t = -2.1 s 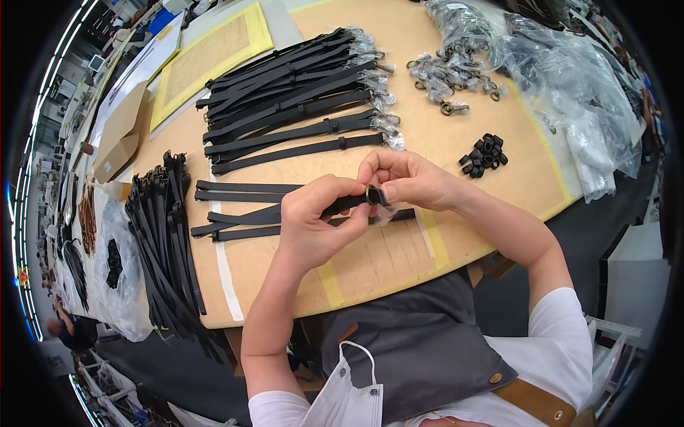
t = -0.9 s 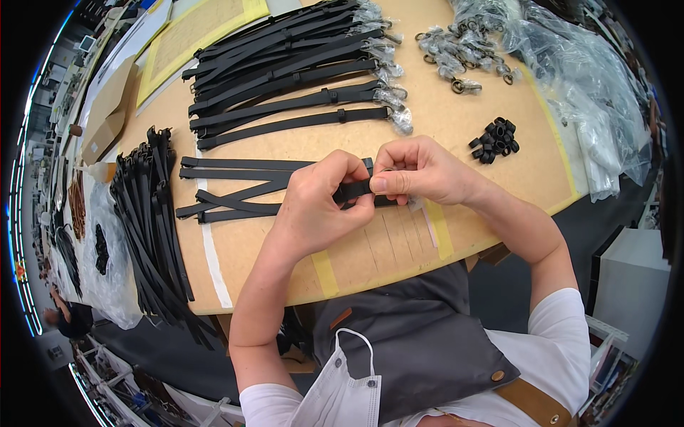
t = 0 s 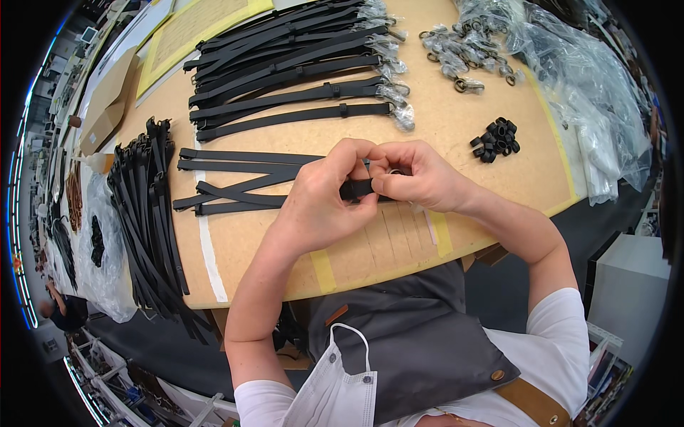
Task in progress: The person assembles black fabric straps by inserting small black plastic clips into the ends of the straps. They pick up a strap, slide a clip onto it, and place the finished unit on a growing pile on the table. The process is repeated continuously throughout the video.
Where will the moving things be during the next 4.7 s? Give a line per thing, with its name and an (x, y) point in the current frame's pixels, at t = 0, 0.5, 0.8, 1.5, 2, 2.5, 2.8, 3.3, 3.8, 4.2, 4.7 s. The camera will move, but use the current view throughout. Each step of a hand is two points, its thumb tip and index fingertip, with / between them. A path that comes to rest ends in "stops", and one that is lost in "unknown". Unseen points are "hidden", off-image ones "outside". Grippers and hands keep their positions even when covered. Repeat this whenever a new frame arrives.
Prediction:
black strap: (308, 195) (306, 194) (313, 151) (309, 105) (284, 110) stops
black strap: (265, 181) (265, 181) (265, 181) (265, 181) (284, 189) (276, 192) (271, 190) (282, 189) (302, 203) (285, 201) (252, 211)
plastic-wrapped metal clasp: (411, 203) (402, 214) (422, 167) hidden hidden (418, 110) stops
plastic-wrapped metal clasp: (468, 84) (468, 84) (468, 84) (468, 84) (468, 84) (468, 84) (468, 84) (468, 84) (468, 84) (458, 91) (380, 123)
small black loop clip: (348, 190) (337, 193) (355, 144) (354, 98) hidden hidden hidden hidden hidden hidden hidden
small black loop clip: hidden hidden hidden hidden hidden (475, 143) (452, 141) (388, 134) (379, 165) (340, 160) (308, 150)
left hand: (367, 193)/(373, 159) (345, 198)/(364, 162) (314, 152)/(308, 124) (278, 114)/(269, 111) (335, 167)/(326, 156) (337, 166)/(327, 157) (339, 158)/(330, 152) (352, 153)/(346, 139) (374, 175)/(374, 139) (368, 165)/(365, 141) (343, 146)/(334, 124)
right hand: (376, 183)/(381, 187) (370, 193)/(376, 203) (385, 142)/(400, 152) (386, 105)/(387, 90) (389, 127)/(386, 118) (484, 155)/(483, 143) (451, 152)/(447, 136) (386, 147)/(387, 127) (386, 161)/(392, 150) (461, 96)/(458, 85) (392, 129)/(382, 114)

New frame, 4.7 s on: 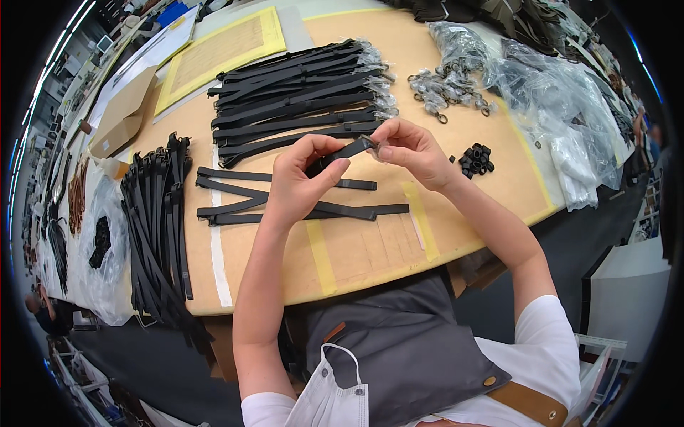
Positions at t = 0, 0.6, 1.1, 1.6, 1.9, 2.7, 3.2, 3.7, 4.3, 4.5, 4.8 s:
black strap: (283, 191) (296, 192) (301, 193) (307, 197) (303, 200) (307, 205) (307, 207) (307, 207) (307, 205) stops
plastic-wrapped metal clasp: (374, 146) (380, 150) (364, 165) (374, 186) (380, 191) (398, 202) (399, 204) (398, 206) (398, 217) (392, 216) (386, 217)
small black loop clip: (317, 167) (328, 170) (330, 178) (339, 190) (340, 192) (344, 196) (347, 197) (350, 197) (352, 200) (346, 197) (344, 198)
left hand: (345, 164)/(338, 147) (351, 169)/(346, 152) (360, 176)/(353, 163) (365, 195)/(362, 182) (365, 198)/(367, 185) (362, 199)/(357, 188) (363, 200)/(360, 188) (363, 200)/(358, 189) (355, 203)/(367, 172) (347, 201)/(363, 170) (344, 202)/(360, 172)
right hand: (383, 151)/(375, 140) (383, 161)/(388, 154) (380, 167)/(380, 159) (389, 176)/(375, 173) (376, 192)/(369, 192) (373, 189)/(376, 195) (372, 190)/(378, 197) (369, 192)/(375, 198) (365, 199)/(369, 203) (366, 198)/(367, 204) (365, 201)/(367, 211)

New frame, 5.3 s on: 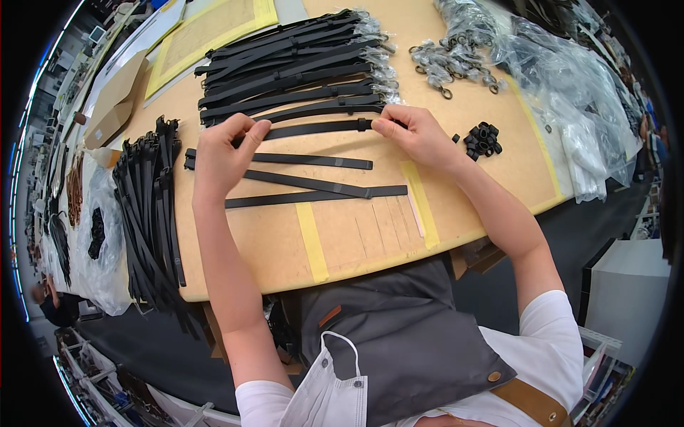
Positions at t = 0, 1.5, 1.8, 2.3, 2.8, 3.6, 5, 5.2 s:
black strap: (299, 130) (291, 115) stops
plastic-wrapped metal clasp: (440, 84) (440, 84) (440, 84) (440, 84) (440, 84) (440, 84) (439, 83) (421, 86)
small black loop clip: hidden (389, 121) (375, 126) (379, 129) (380, 131) (375, 148) (327, 157) (318, 155)
left hand: (268, 124)/(257, 132) (341, 146)/(336, 128) (339, 146)/(336, 128) (341, 147)/(340, 131) (339, 150)/(338, 133) (335, 165)/(337, 145) (337, 165)/(343, 148) (342, 161)/(340, 143)
right hand: (375, 124)/(389, 135) (399, 113)/(380, 108) (386, 119)/(371, 113) (387, 120)/(376, 114) (389, 121)/(372, 116) (382, 161)/(367, 128) (446, 94)/(451, 87) (423, 92)/(425, 83)

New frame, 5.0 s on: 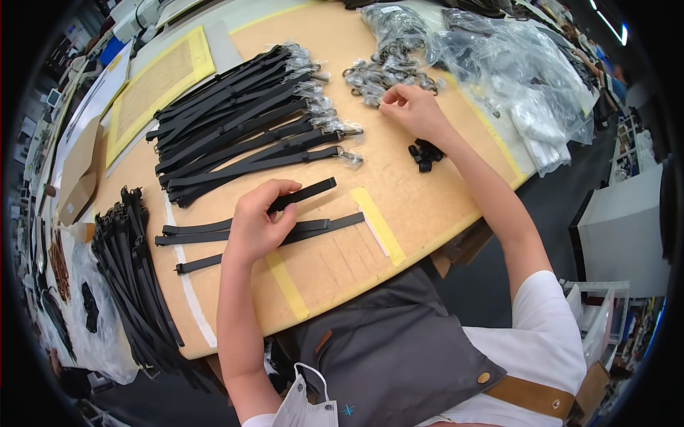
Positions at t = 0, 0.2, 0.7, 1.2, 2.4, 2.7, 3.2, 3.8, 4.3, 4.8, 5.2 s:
black strap: (248, 217) (242, 216) (239, 214) (243, 216) (243, 227) (246, 230) (250, 230) (249, 231) (250, 232) (249, 231) (245, 212)
plastic-wrapped metal clasp: (377, 101) (361, 108) (318, 156) (327, 188) (315, 209) (321, 206) hidden hidden hidden hidden hidden
small black loop clip: (282, 202) (273, 202) (261, 201) hidden (276, 211) (279, 214) (285, 217) (288, 218) (292, 219) (290, 220) (286, 201)
left hand: (293, 207)/(295, 189) (297, 203)/(292, 186) (290, 195)/(284, 182) (289, 218)/(291, 204) (303, 213)/(299, 199) (309, 216)/(308, 201) (310, 216)/(299, 202) (311, 217)/(301, 206) (313, 219)/(307, 205) (303, 224)/(308, 196) (296, 206)/(295, 180)
right hand: (387, 109)/(391, 101) (364, 113)/(364, 103) (320, 148)/(310, 154) (323, 182)/(327, 191) (324, 188)/(309, 187) (316, 205)/(311, 205) (315, 203)/(321, 207) (316, 207)/(323, 209) (317, 211)/(322, 213) (310, 215)/(321, 219) (306, 198)/(325, 204)

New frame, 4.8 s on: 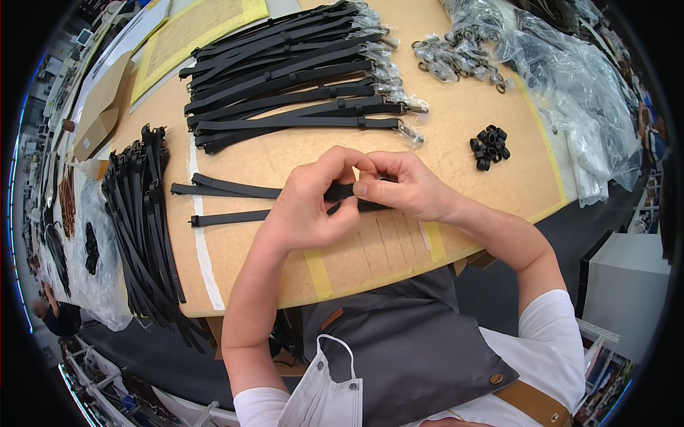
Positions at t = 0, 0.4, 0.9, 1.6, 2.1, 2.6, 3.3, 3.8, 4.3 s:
black strap: (285, 194) (284, 172) (287, 143) stops
black strap: (261, 197) (261, 197) (273, 198) (284, 196) (275, 186) (282, 181) (287, 195) (274, 202) (266, 207)
plastic-wrapped metal clasp: hidden hidden (380, 137) (400, 137) stops
plastic-wrapped metal clasp: hidden hidden hidden hidden hidden hidden (430, 66) (438, 85) (429, 77)
small black loop clip: (338, 192) (335, 168) (330, 140) stops
small black loop clip: hidden hidden hidden (426, 146) (385, 153) (382, 155) (342, 172) (326, 174) (322, 166)
left hand: (349, 198)/(362, 168) (344, 176)/(349, 147) (334, 205)/(331, 193) (355, 186)/(349, 164) (342, 174)/(336, 155) (342, 175)/(340, 158) (348, 181)/(347, 164) (336, 182)/(342, 164) (340, 170)/(344, 153)
right hand: (359, 190)/(368, 196) (358, 169)/(375, 180) (368, 129)/(377, 125) (433, 141)/(424, 139) (394, 143)/(381, 138) (392, 147)/(377, 143) (426, 72)/(426, 63) (459, 99)/(458, 93) (427, 82)/(432, 71)

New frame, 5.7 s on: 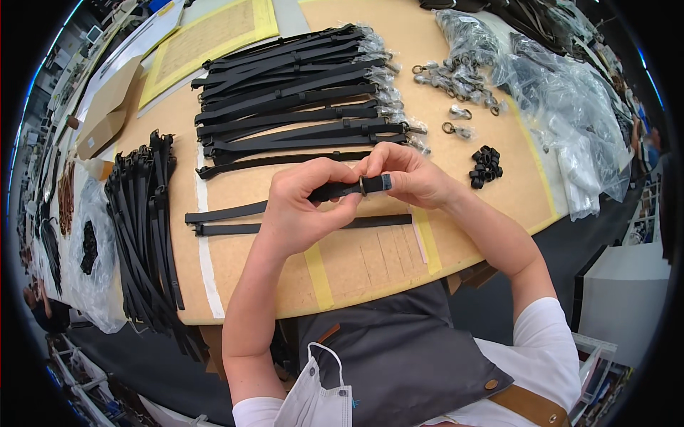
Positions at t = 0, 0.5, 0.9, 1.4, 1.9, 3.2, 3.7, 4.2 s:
black strap: (286, 203) (289, 205) (290, 206) (290, 209) (290, 209) (292, 196) (292, 170) (288, 172)
plastic-wrapped metal clasp: (363, 186) (373, 190) hidden hidden hidden hidden (390, 161) (390, 161)
small black loop clip: (324, 192) (328, 196) (330, 199) (334, 200) (338, 201) (336, 186) (332, 175) (329, 164)
left hand: (353, 198)/(352, 182) (356, 202)/(361, 187) (354, 204)/(349, 190) (355, 205)/(350, 191) (357, 207)/(353, 193) (348, 197)/(349, 171) (335, 162)/(335, 154) (371, 225)/(364, 216)
right hand: (382, 182)/(370, 171) (364, 199)/(363, 198) (365, 192)/(368, 198) (364, 193)/(369, 199) (364, 196)/(371, 200) (363, 185)/(370, 192) (401, 122)/(405, 118) (481, 174)/(480, 168)

